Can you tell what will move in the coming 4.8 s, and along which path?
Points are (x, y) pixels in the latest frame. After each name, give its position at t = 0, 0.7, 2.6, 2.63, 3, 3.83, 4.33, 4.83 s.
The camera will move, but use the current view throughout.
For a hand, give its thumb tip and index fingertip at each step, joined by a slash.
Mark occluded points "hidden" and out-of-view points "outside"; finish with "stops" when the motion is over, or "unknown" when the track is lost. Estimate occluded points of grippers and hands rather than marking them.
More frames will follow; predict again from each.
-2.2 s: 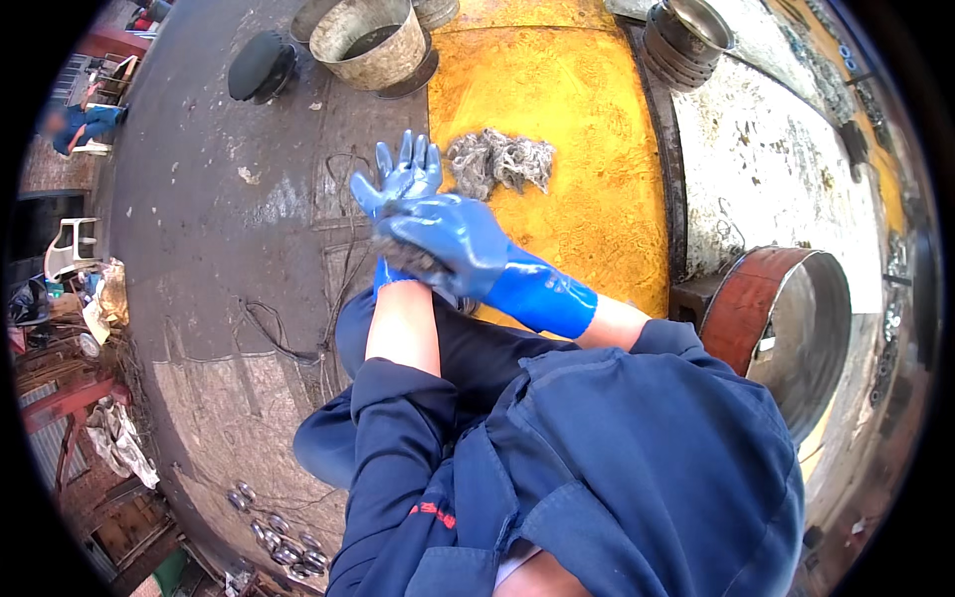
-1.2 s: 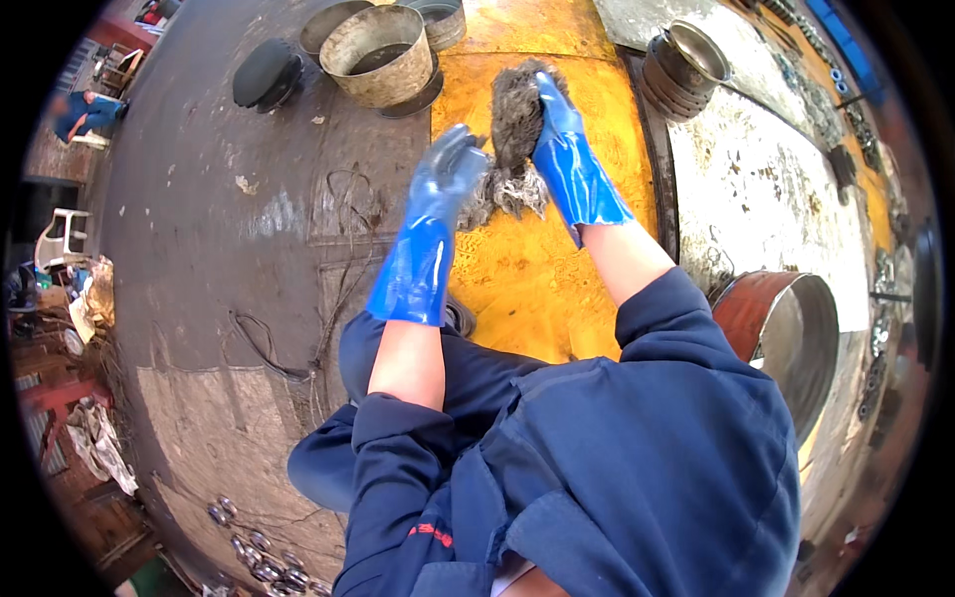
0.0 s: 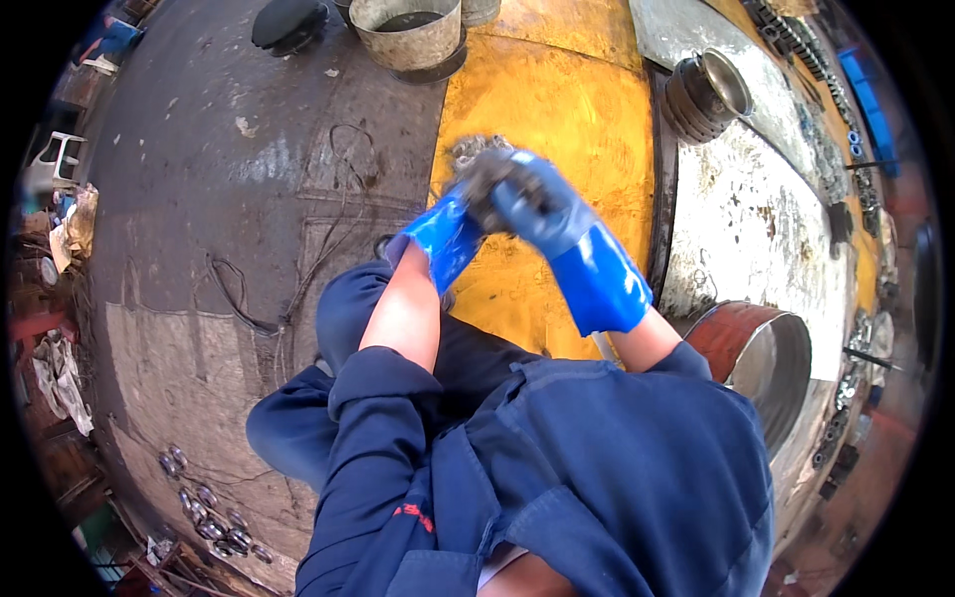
dark greasy wad of cotton rag: (489, 185) (587, 88) (303, 279) (303, 272) (311, 262) (299, 296) (286, 336) (310, 379)
steel wire rope sling with looped ends: (309, 273) (309, 273) (309, 273) (309, 273) (309, 273) (308, 273) (273, 357) (309, 304)
left hand: (520, 204)/(509, 193) (462, 128)/(482, 138) (305, 345)/(306, 338) (308, 344)/(307, 340) (307, 394)/(301, 397) (284, 432)/(284, 432) (250, 428)/(254, 430) (284, 394)/(289, 388)
right hand: (502, 193)/(483, 179) (654, 46)/(596, 12) (279, 255)/(281, 266) (279, 251)/(280, 261) (286, 235)/(283, 244) (282, 257)/(275, 278) (266, 307)/(259, 324) (305, 378)/(290, 371)

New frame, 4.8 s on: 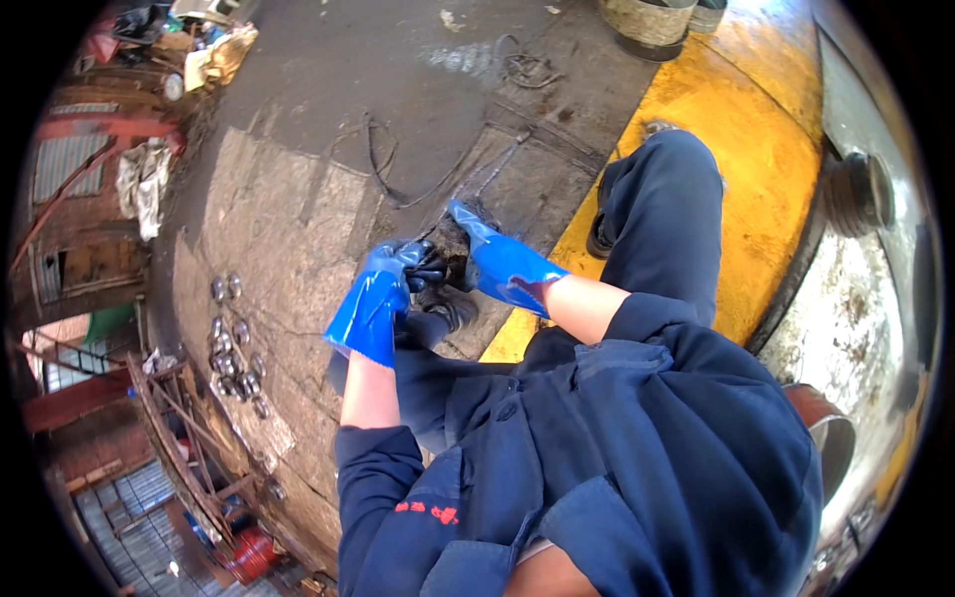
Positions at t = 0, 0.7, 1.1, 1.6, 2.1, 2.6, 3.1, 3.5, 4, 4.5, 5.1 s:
dark greasy wad of cotton rag: (463, 239) (497, 176) (520, 142) (471, 236) (432, 203) (466, 189) (527, 187) (436, 244) (475, 186) (502, 183) (553, 170)
steel wire rope sling with looped ends: (485, 179) (505, 139) (506, 138) (484, 115) (472, 123) (462, 214) (503, 214) (490, 174) (456, 213) (473, 206) (481, 150)
left hand: (420, 243)/(426, 241) (459, 253)/(466, 244) (458, 265)/(467, 253) (449, 246)/(457, 244) (417, 243)/(414, 236) (424, 277)/(423, 270) (434, 281)/(432, 277) (426, 276)/(422, 267) (409, 266)/(413, 251) (411, 256)/(415, 246) (380, 241)/(391, 245)
right hand: (461, 233)/(443, 223) (491, 154)/(487, 161) (518, 133)/(509, 125) (459, 215)/(450, 226) (430, 208)/(405, 185) (466, 197)/(458, 192) (538, 186)/(527, 184) (445, 234)/(436, 231) (481, 191)/(475, 184) (511, 186)/(508, 180) (540, 151)/(538, 152)

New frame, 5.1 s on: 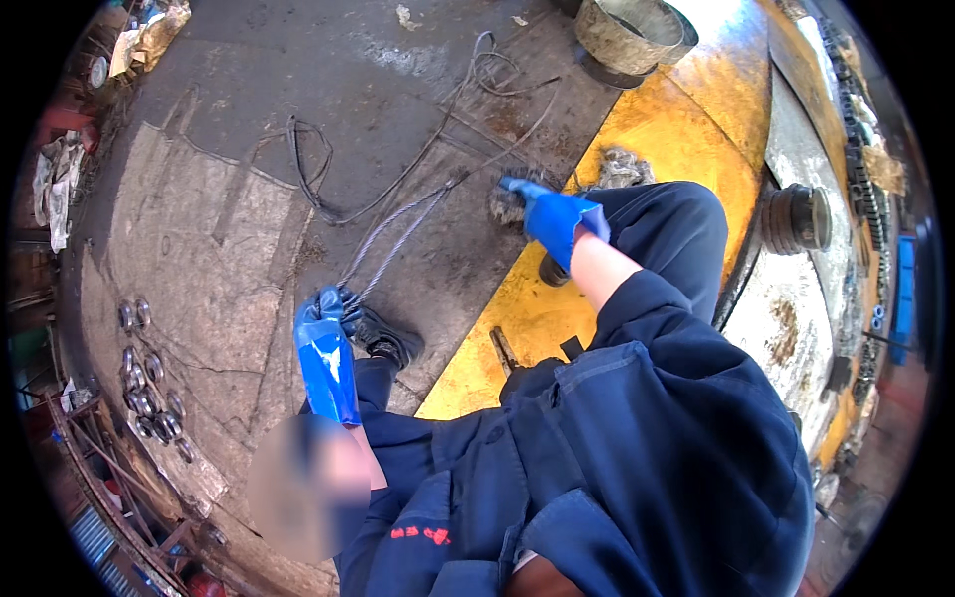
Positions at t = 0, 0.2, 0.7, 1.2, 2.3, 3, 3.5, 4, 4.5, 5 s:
dark greasy wad of cotton rag: (510, 203) (461, 215) (402, 264) (386, 266) (459, 228) (502, 246) (611, 212) (458, 204) (506, 297) (554, 218)
steel wire rope sling with looped ends: (448, 185) (450, 176) (425, 142) (420, 137) (376, 145) (418, 175) (422, 135) (392, 153) (380, 157) (366, 154)
left hand: (328, 296)/(338, 298) (338, 295)/(349, 293) (358, 281)/(369, 276) (355, 280)/(367, 268) (361, 222)/(416, 212) (481, 218)/(488, 212) (442, 154)/(458, 150) (396, 159)/(408, 167) (359, 149)/(372, 158) (359, 156)/(367, 159)
right hand: (498, 182)/(494, 183) (464, 187)/(455, 190) (390, 246)/(383, 246) (386, 266)/(376, 267) (487, 247)/(489, 226) (539, 260)/(537, 251) (616, 229)/(614, 208) (430, 221)/(425, 203) (488, 291)/(477, 270) (540, 254)/(541, 225)

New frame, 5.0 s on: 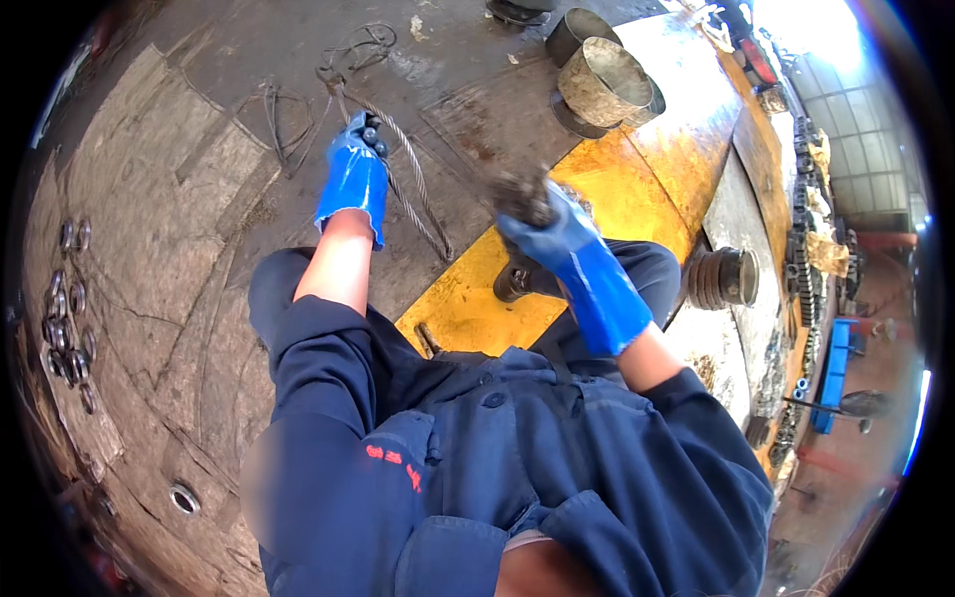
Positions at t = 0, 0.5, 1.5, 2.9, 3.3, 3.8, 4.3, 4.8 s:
dark greasy wad of cotton rag: (521, 199) (435, 212) (451, 160) (415, 167) (433, 155) (390, 165) (322, 212) (430, 158)
steel wire rope sling with looped ends: (373, 113) (391, 106) (459, 102) (387, 199) (380, 205) (289, 186) (344, 139) (344, 166)
left hand: (366, 114)/(372, 118) (379, 107)/(388, 115) (429, 206)/(421, 207) (316, 260)/(315, 246) (195, 351)/(186, 348) (95, 239)/(91, 234) (294, 195)/(316, 200) (286, 162)/(300, 155)
right hand: (502, 224)/(507, 204) (457, 230)/(462, 200) (446, 139)/(451, 149) (429, 161)/(421, 159) (441, 159)/(434, 149) (392, 178)/(400, 170) (347, 204)/(349, 197) (423, 115)/(421, 112)

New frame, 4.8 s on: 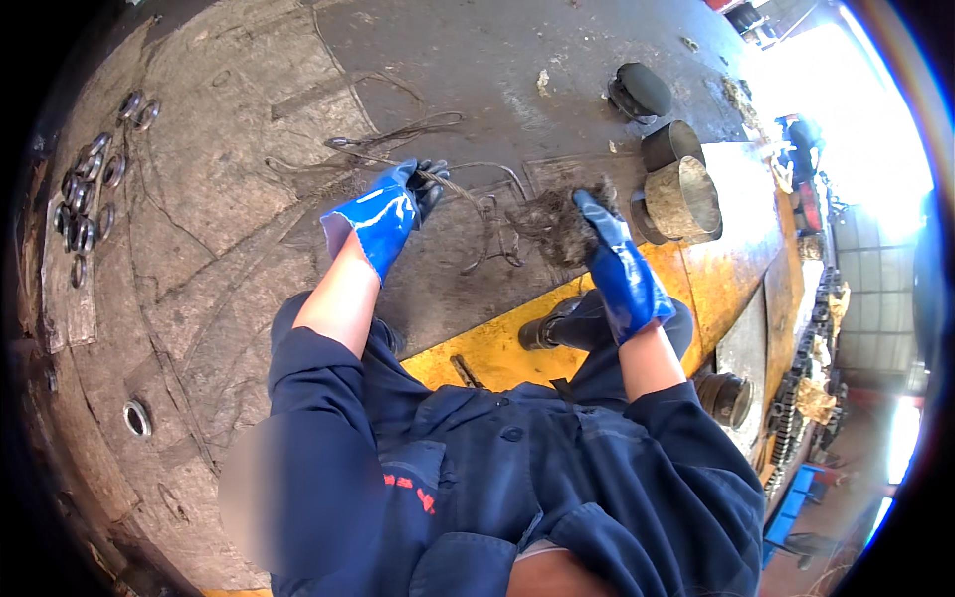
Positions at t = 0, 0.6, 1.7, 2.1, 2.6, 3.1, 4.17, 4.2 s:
dark greasy wad of cotton rag: (564, 225) (433, 185) (444, 227) (441, 253) (432, 246) (379, 249) (435, 240) (434, 237)
steel wire rope sling with looped ends: (463, 190) (476, 217) (420, 173) (434, 207) (421, 197) (373, 215) (369, 203) (370, 201)
left hand: (409, 160)/(425, 159) (411, 164)/(423, 168) (405, 153)/(422, 163) (400, 143)/(409, 157) (367, 118)/(370, 141) (294, 146)/(305, 173) (278, 115)/(318, 102) (291, 114)/(331, 104)
right hand: (577, 189)/(568, 182) (426, 156)/(448, 129) (421, 225)/(445, 203) (433, 269)/(455, 243) (438, 267)/(439, 225) (376, 273)/(375, 263) (459, 251)/(453, 236) (454, 249)/(451, 234)

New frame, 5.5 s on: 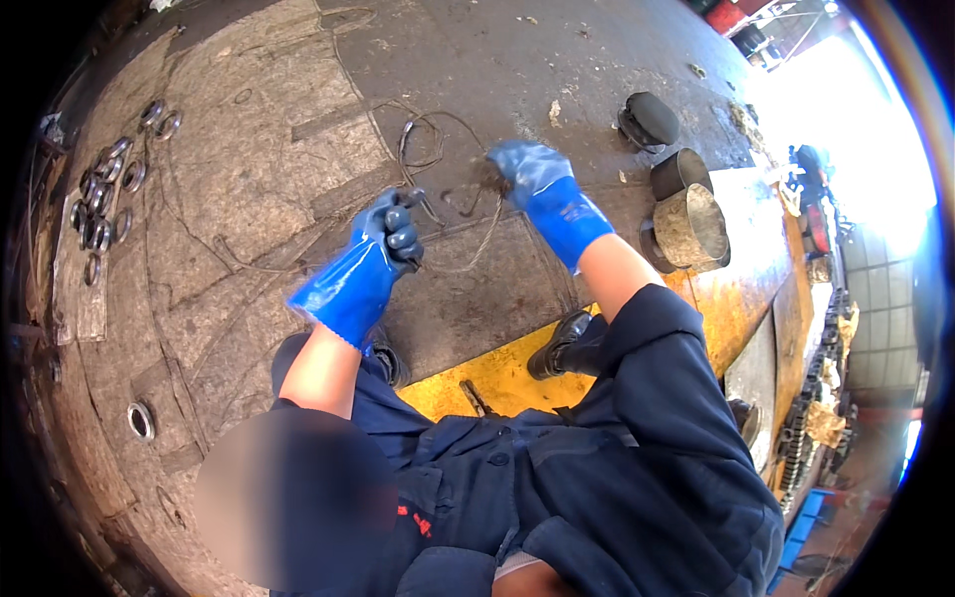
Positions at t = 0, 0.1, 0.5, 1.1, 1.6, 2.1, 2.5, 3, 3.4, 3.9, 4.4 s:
dark greasy wad of cotton rag: (494, 175) (500, 177) (567, 191) (454, 214) (491, 184) (542, 255) (524, 297) (512, 256) (527, 196) (435, 142) (471, 204)
steel wire rope sling with looped ends: (455, 224) (455, 224) (430, 203) (438, 194) (430, 212) (446, 221) (454, 219) (446, 208) (434, 185) (416, 209) (372, 206)
left hand: (393, 188)/(419, 194) (383, 186)/(410, 191) (365, 180)/(387, 178) (402, 195)/(428, 196) (385, 205)/(417, 208) (384, 186)/(415, 192) (385, 184)/(416, 189) (359, 188)/(390, 189) (366, 184)/(394, 194) (421, 234)/(418, 232) (328, 186)/(352, 210)
right hand: (500, 179)/(496, 165) (504, 184)/(504, 167) (583, 171)/(581, 157) (442, 230)/(472, 206) (489, 178)/(493, 172) (553, 231)/(536, 234) (542, 274)/(523, 275) (533, 242)/(514, 235) (541, 178)/(514, 168) (437, 122)/(454, 134) (483, 179)/(463, 186)

